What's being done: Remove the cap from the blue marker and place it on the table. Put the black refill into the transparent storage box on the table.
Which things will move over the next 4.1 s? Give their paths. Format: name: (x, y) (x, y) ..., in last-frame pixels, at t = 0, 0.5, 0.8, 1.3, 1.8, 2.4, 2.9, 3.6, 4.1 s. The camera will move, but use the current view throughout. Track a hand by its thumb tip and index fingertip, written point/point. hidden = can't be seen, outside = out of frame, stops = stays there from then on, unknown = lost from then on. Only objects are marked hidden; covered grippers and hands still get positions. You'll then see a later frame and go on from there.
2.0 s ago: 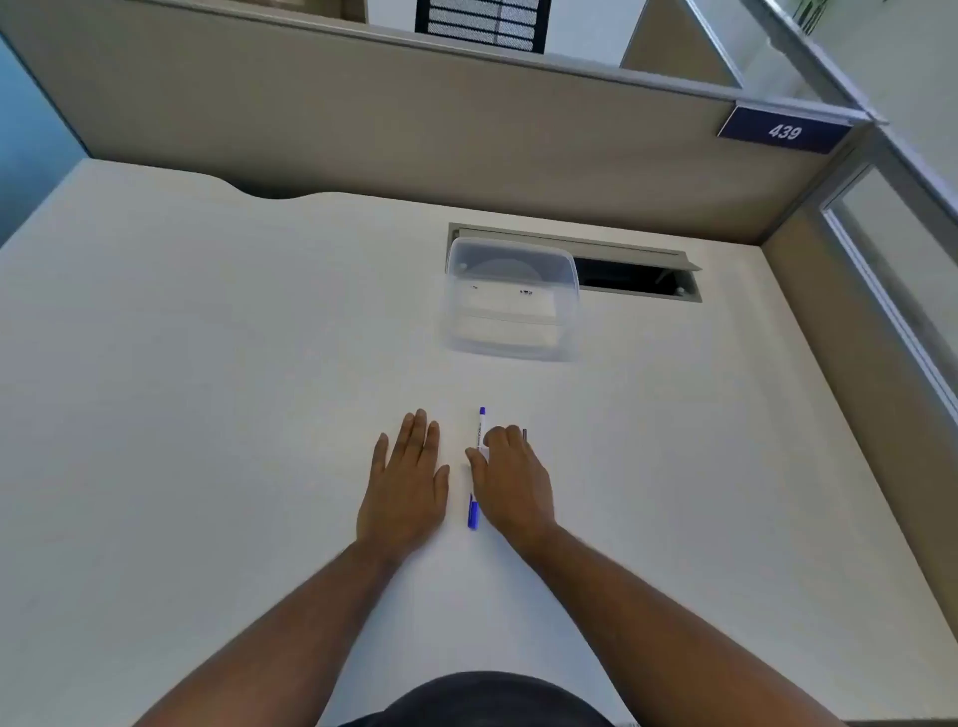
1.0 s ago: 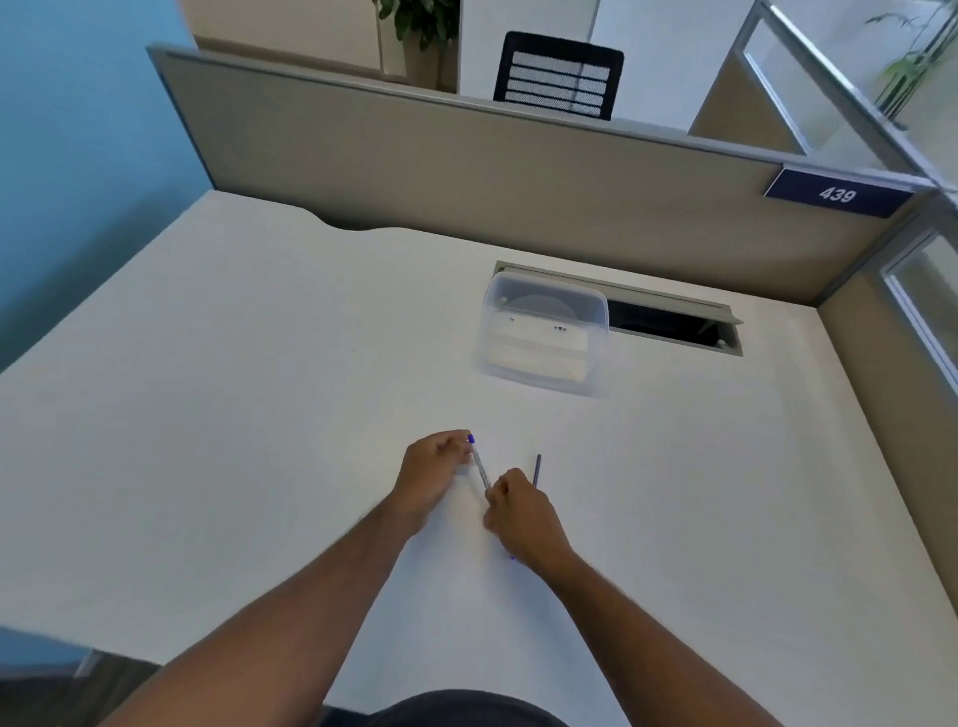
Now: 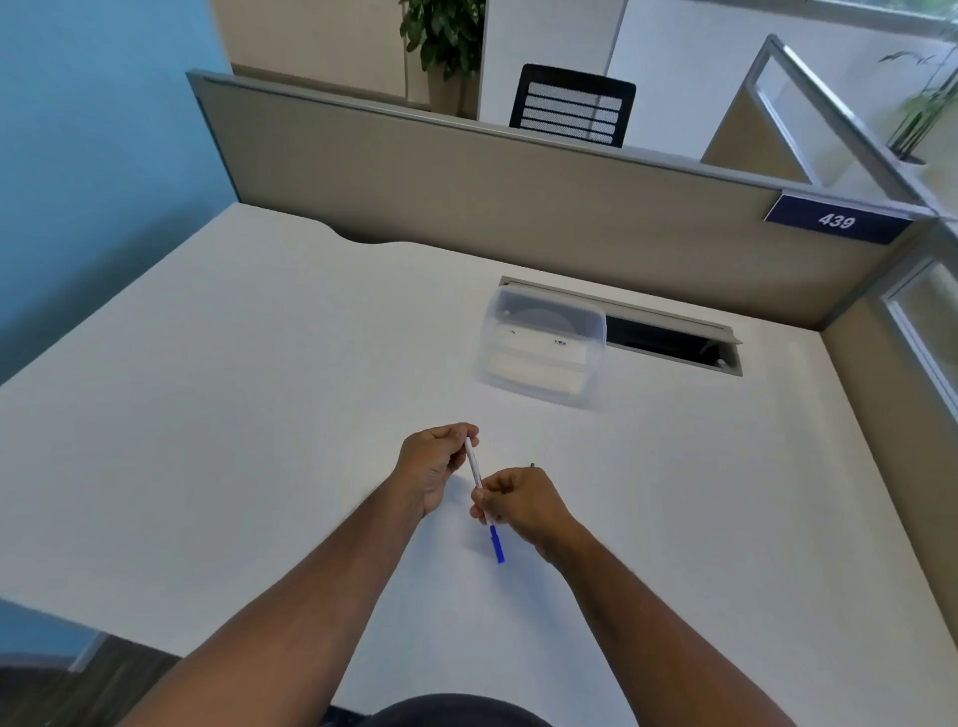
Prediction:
white marker with blue tip cover: (484, 499) (487, 488) (498, 480) (491, 478) (506, 484) (515, 491) (525, 449) (541, 434) (567, 417)
small blue end cap: hidden hidden hidden (460, 421) (458, 454) (454, 460) stops
thin black refill: hidden hidden hidden hidden hidden hidden hidden (509, 439) (506, 481)
left hand: (462, 434)/(475, 434) (470, 421)/(483, 423) (477, 425)/(487, 427) (456, 405)/(463, 407) (462, 436)/(461, 448) (454, 450)/(454, 466) (420, 468)/(439, 446) (425, 470)/(441, 444) (428, 462)/(441, 442)
right hand: (478, 491)/(476, 504) (488, 469)/(470, 486) (483, 476)/(501, 485) (489, 482)/(491, 502) (515, 498)/(496, 494) (526, 494)/(503, 474) (524, 458)/(511, 458) (539, 437)/(528, 440) (554, 419)/(541, 425)

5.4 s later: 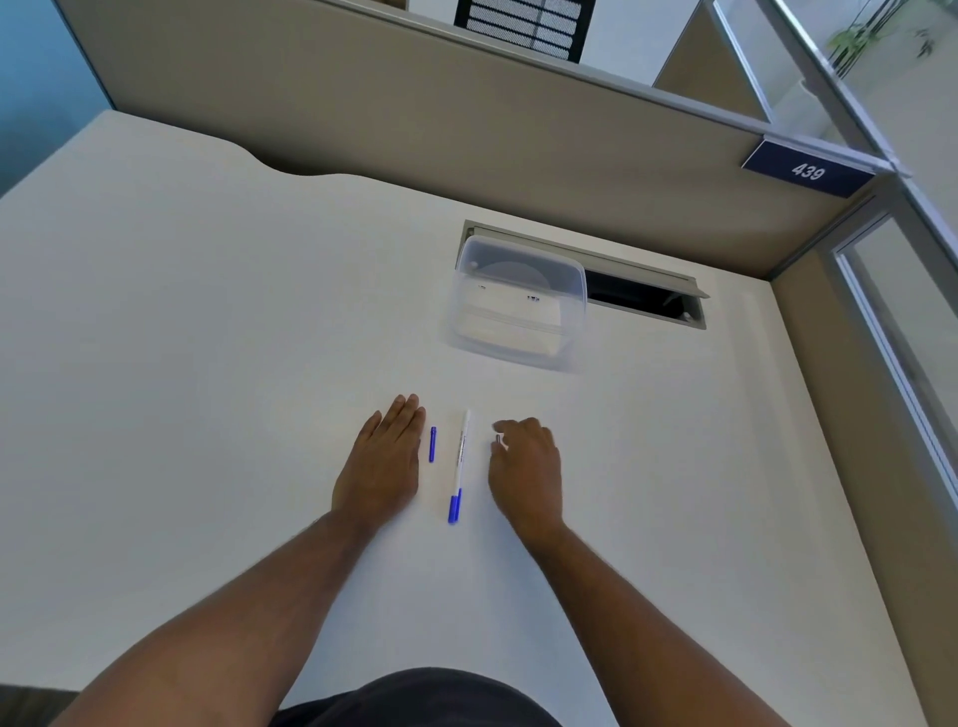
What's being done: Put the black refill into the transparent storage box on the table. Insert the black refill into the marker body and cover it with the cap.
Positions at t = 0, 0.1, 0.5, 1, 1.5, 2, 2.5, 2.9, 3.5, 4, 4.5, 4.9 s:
white marker with blue tip cover: (460, 466) (460, 466) (460, 466) (460, 466) (460, 466) (460, 466) (460, 466) (460, 466) (469, 469) (482, 456) (505, 491) (518, 493)
thin black refill: (498, 463) (498, 463) (496, 446) (495, 419) (527, 304) (521, 284) (511, 343) stops
left hand: (402, 449)/(414, 420) (402, 448)/(414, 421) (407, 445)/(415, 419) (405, 448)/(414, 421) (406, 448)/(415, 419) (405, 447)/(415, 417) (406, 448)/(414, 417) (406, 447)/(414, 419) (412, 437)/(419, 409) (472, 440)/(473, 424) (476, 482)/(478, 467) (479, 481)/(480, 467)
right hand: (504, 448)/(497, 429) (513, 441)/(509, 437) (501, 456)/(504, 463) (508, 437)/(507, 435) (547, 316)/(539, 311) (550, 285)/(534, 283) (570, 289)/(549, 295) (498, 367)/(502, 376) (474, 462)/(476, 468) (484, 445)/(488, 464) (542, 467)/(531, 473) (512, 473)/(529, 482)

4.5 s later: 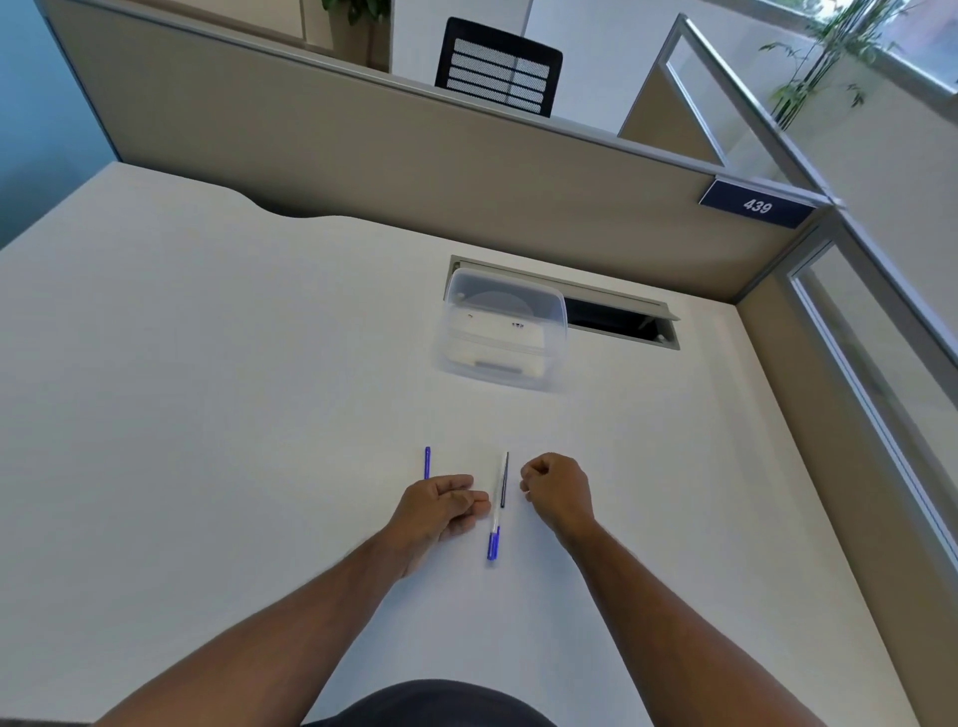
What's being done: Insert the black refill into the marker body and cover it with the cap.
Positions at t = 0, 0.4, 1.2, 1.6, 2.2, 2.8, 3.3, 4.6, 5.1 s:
white marker with blue tip cover: (498, 505) (511, 506) (493, 503) (470, 506) (474, 523) (473, 530) (474, 525) (465, 540) (461, 543)
small blue end cap: (427, 462) (427, 462) (427, 462) (427, 462) (427, 462) (427, 462) (427, 462) (427, 462) (454, 456)
thin black refill: (506, 480) (506, 480) (506, 480) (506, 480) (505, 463) (503, 429) (494, 428) hidden hidden
left hand: (470, 497)/(471, 483) (473, 497)/(474, 484) (474, 493)/(476, 483) (477, 492)/(480, 489) (485, 498)/(488, 503) (481, 506)/(488, 505) (480, 508)/(486, 505) (470, 517)/(476, 517) (468, 521)/(476, 524)
right hand: (533, 480)/(523, 487) (504, 488)/(521, 497) (494, 503)/(500, 521) (480, 506)/(486, 519) (514, 476)/(516, 472) (500, 434)/(512, 410) (495, 435)/(497, 407) (444, 442)/(438, 437) (439, 446)/(434, 440)

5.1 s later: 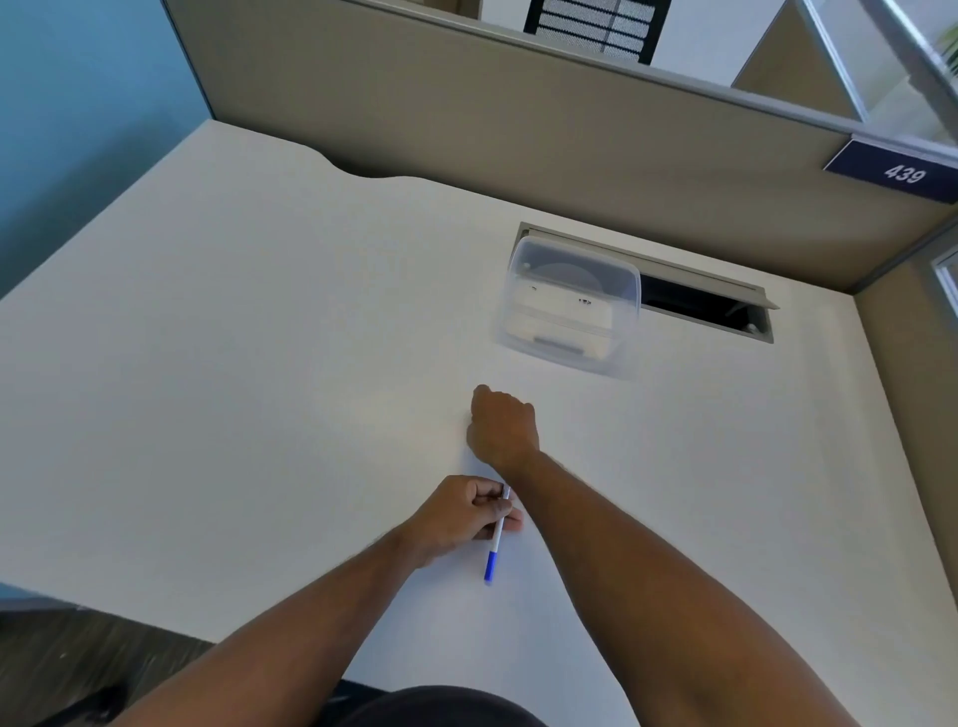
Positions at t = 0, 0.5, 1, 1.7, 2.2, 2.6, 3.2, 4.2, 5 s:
white marker with blue tip cover: (498, 523) (501, 518) (504, 515) (498, 495) (497, 499) (497, 501) (498, 499) stops
small blue end cap: (501, 435) (528, 432) (523, 435) (544, 441) (550, 460) (551, 461) (551, 462) hidden (543, 446)
left hand: (508, 503)/(516, 506) (511, 503)/(517, 501) (511, 503)/(517, 499) (508, 484)/(518, 488) (513, 483)/(519, 489) (513, 490)/(518, 496) (515, 490)/(517, 497) (517, 488)/(516, 494) (518, 480)/(519, 490)
right hand: (486, 422)/(482, 416) (536, 420)/(529, 418) (531, 432)/(522, 426) (553, 435)/(542, 430) (554, 449)/(547, 456) (556, 457)/(549, 461) (555, 458)/(543, 455) (551, 463)/(540, 458) (537, 466)/(533, 464)

